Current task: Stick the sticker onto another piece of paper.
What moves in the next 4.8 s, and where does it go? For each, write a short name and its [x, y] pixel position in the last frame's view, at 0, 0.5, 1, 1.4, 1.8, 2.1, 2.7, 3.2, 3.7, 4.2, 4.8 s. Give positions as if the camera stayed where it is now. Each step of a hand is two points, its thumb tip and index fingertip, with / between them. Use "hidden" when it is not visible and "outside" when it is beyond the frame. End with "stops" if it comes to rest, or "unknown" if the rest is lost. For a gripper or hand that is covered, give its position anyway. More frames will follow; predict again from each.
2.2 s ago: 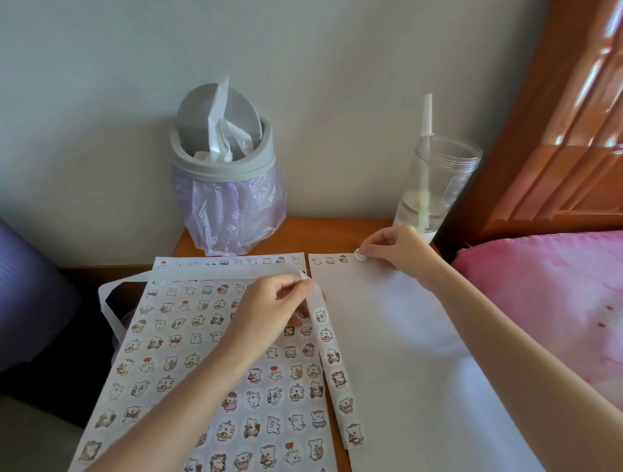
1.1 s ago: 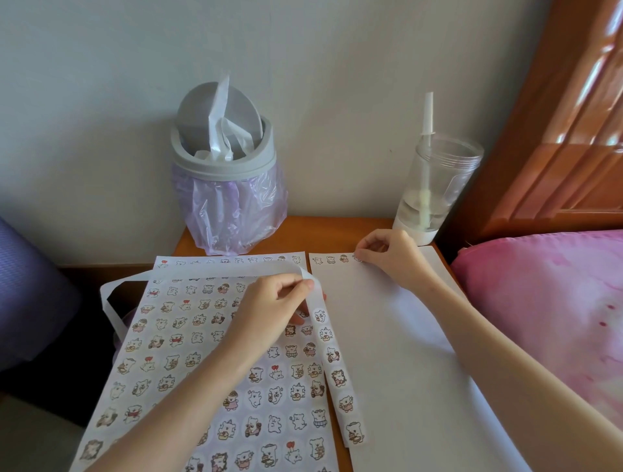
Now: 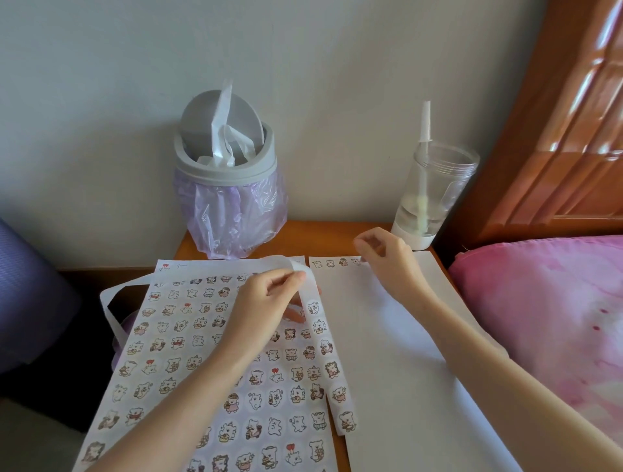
small cartoon sticker: [313, 307] [309, 298] [317, 290] [316, 292] [321, 291] [369, 255] [370, 260] stops
small cartoon sticker: [319, 326] [315, 316] [325, 306] [323, 310] [325, 307] [326, 314] [325, 320] [324, 319] [325, 320] [325, 321] [322, 315]
small cartoon sticker: [326, 346] [321, 337] [334, 325] [330, 328] [333, 326] [333, 334] [332, 338] [332, 338] [332, 338] [332, 339] [329, 333]
small cartoon sticker: [332, 369] [327, 358] [342, 343] [338, 348] [341, 344] [340, 353] [340, 358] [340, 357] [339, 358] [339, 359] [336, 354]
small cartoon sticker: [339, 394] [335, 383] [353, 365] [348, 370] [351, 366] [349, 376] [349, 380] [348, 380] [347, 380] [347, 381] [344, 375]
small cartoon sticker: [348, 420] [343, 408] [364, 387] [357, 394] [361, 389] [359, 399] [358, 404] [358, 404] [358, 405] [358, 405] [354, 400]
left hand: [303, 272]/[314, 288] [297, 263]/[310, 272] [310, 274]/[317, 288] [311, 274]/[319, 283] [309, 276]/[316, 284] [310, 280]/[319, 288] [311, 285]/[319, 293] [311, 285]/[320, 296] [311, 286]/[320, 295] [311, 286]/[320, 295] [307, 282]/[316, 292]
right hand: [357, 240]/[354, 244] [313, 296]/[315, 284] [319, 283]/[319, 280] [318, 284]/[317, 282] [322, 282]/[322, 285] [373, 252]/[371, 253] [370, 255]/[369, 256] [367, 256]/[369, 256] [368, 255]/[368, 255] [361, 256]/[369, 251] [371, 245]/[369, 244]

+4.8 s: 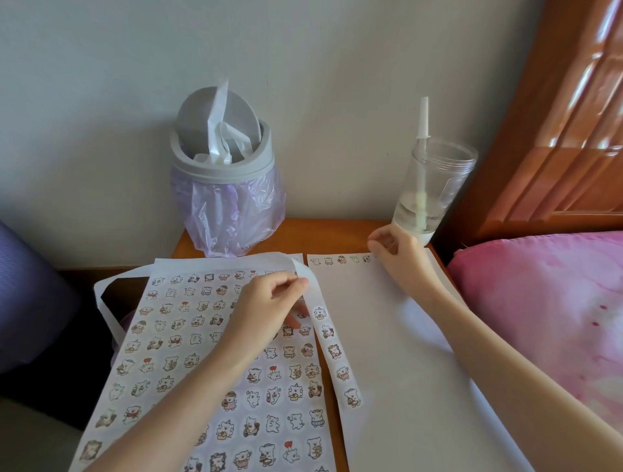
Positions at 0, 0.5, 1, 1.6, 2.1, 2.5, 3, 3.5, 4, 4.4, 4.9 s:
long white sticker backing strip: [235, 263] [227, 256] [218, 259] [218, 260] [220, 263] [220, 264] [219, 264] [220, 263] [214, 261] [210, 260] [207, 259]
small cartoon sticker: [320, 312] [311, 299] [315, 288] [328, 280] [378, 252] stops
small cartoon sticker: [327, 331] [318, 317] [323, 305] [322, 310] [323, 316] [323, 317] [324, 317] [321, 317] [319, 308] [317, 299] [322, 295]
small cartoon sticker: [334, 351] [325, 336] [331, 324] [329, 329] [330, 335] [330, 335] [330, 335] [328, 336] [326, 327] [326, 316] [331, 310]
small cartoon sticker: [343, 373] [333, 358] [340, 343] [337, 348] [338, 355] [337, 355] [338, 356] [336, 355] [335, 346] [335, 335] [341, 328]
small cartoon sticker: [352, 397] [343, 381] [348, 364] [347, 371] [346, 377] [346, 378] [347, 377] [345, 377] [344, 367] [344, 353] [352, 345]
left hand: [304, 280]/[314, 290] [295, 264]/[304, 272] [309, 269]/[317, 287] [308, 276]/[316, 288] [309, 283]/[319, 292] [309, 283]/[319, 292] [309, 283]/[318, 292] [308, 284]/[315, 291] [304, 274]/[313, 286] [300, 264]/[312, 276] [313, 274]/[321, 290]
right hand: [370, 243]/[368, 241] [311, 288]/[319, 278] [318, 283]/[317, 280] [331, 276]/[333, 277] [380, 250]/[382, 250] [381, 253]/[381, 253] [378, 255]/[380, 252] [381, 250]/[381, 245] [367, 247]/[366, 252] [318, 291]/[321, 283] [322, 288]/[320, 286]

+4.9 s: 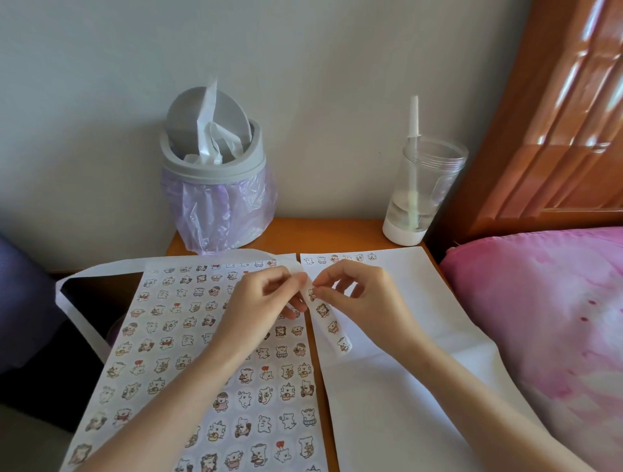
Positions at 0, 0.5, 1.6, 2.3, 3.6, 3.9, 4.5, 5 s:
small cartoon sticker: [313, 294] [351, 261] [384, 253] stops
small cartoon sticker: [323, 309] [323, 317] [322, 322] stops
small cartoon sticker: [333, 327] [332, 335] [330, 341] stops
small cartoon sticker: [344, 344] [342, 354] [340, 360] stops
right hand: [314, 287]/[312, 285] [355, 257]/[354, 259] [386, 248]/[384, 250] [385, 249]/[383, 251] [396, 248]/[381, 244] [398, 257]/[382, 251] [400, 257]/[383, 257] [400, 259]/[378, 258]

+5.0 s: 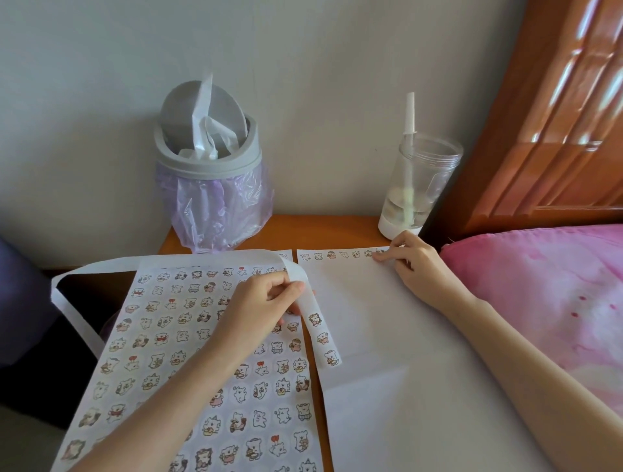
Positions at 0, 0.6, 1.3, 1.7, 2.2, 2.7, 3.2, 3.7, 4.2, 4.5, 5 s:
long white sticker backing strip: [193, 260] [185, 258] [185, 255] [180, 257] [178, 262] stops
small cartoon sticker: [314, 319] [313, 307] [315, 295] [317, 293] [318, 296] [397, 244] [396, 250] stops
small cartoon sticker: [322, 338] [322, 326] [324, 311] [324, 310] [325, 312] [321, 323] stops
small cartoon sticker: [331, 357] [331, 343] [333, 329] [332, 327] [332, 331] [326, 343] stops
left hand: [302, 281]/[310, 292] [295, 271]/[303, 284] [308, 276]/[313, 279] [310, 280]/[317, 285] [310, 282]/[316, 289] [310, 290]/[312, 304] [308, 287]/[309, 302] stops
right hand: [395, 256]/[373, 255] [369, 254]/[354, 253] [318, 292]/[313, 285] [320, 290]/[314, 283] [318, 291]/[315, 289] [399, 242]/[398, 242] [397, 244]/[397, 245] [392, 246]/[392, 245] [392, 246]/[391, 246] [389, 249]/[391, 249] [395, 248]/[393, 244]

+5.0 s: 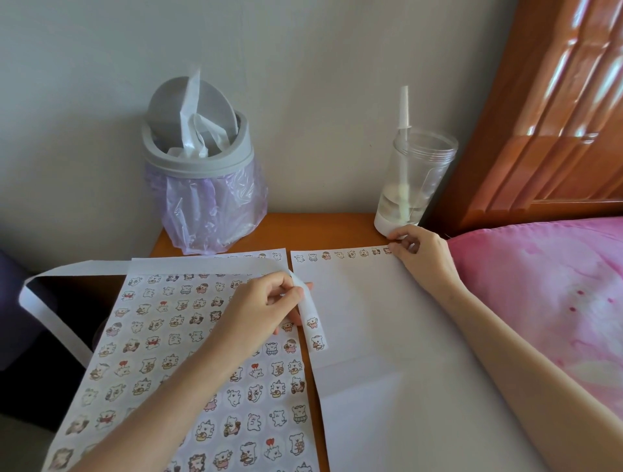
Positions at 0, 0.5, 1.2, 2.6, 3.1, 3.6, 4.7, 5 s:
small cartoon sticker: [312, 322] [312, 323] [313, 323] [314, 292] [316, 295] [316, 297] [356, 257] [402, 248]
small cartoon sticker: [317, 343] [318, 342] [318, 342] [320, 306] [324, 310] [323, 314] [326, 316] [325, 324]
left hand: [302, 288]/[301, 303] [302, 289]/[301, 304] [302, 288]/[300, 304] [298, 266]/[309, 286] [302, 270]/[314, 289] [308, 279]/[316, 293] [305, 281]/[318, 290] [308, 287]/[324, 293]
right hand: [391, 245]/[389, 241] [382, 243]/[389, 240] [383, 239]/[391, 240] [319, 287]/[312, 279] [320, 289]/[311, 280] [318, 291]/[312, 286] [358, 252]/[361, 254] [401, 244]/[401, 247]

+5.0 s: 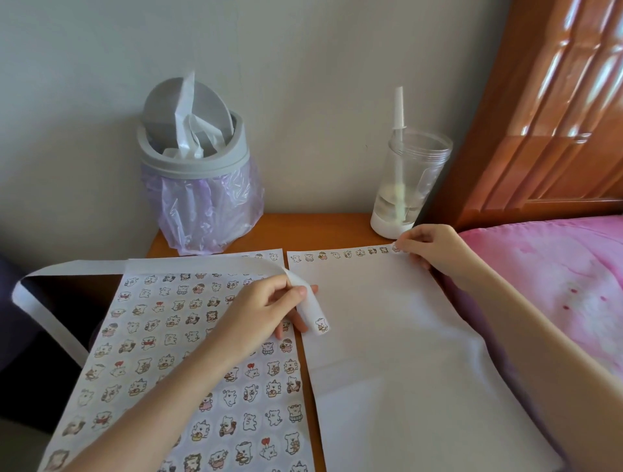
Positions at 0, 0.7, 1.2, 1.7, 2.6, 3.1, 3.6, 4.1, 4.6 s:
small cartoon sticker: [321, 324] [321, 325] [321, 325] [320, 325] [319, 327] [320, 327] [314, 308] [318, 299] [315, 301]
left hand: [304, 287]/[319, 293] [302, 288]/[318, 295] [302, 288]/[315, 296] [302, 288]/[314, 297] [301, 289]/[312, 298] [301, 289]/[311, 297] [296, 274]/[304, 289] [308, 280]/[318, 295] [308, 282]/[318, 295]
right hand: [397, 244]/[397, 246] [397, 240]/[397, 242] [396, 241]/[395, 242] [394, 243]/[395, 242] [395, 240]/[409, 236] [404, 244]/[410, 235] [313, 304]/[312, 295] [319, 291]/[317, 288] [319, 296]/[315, 292]

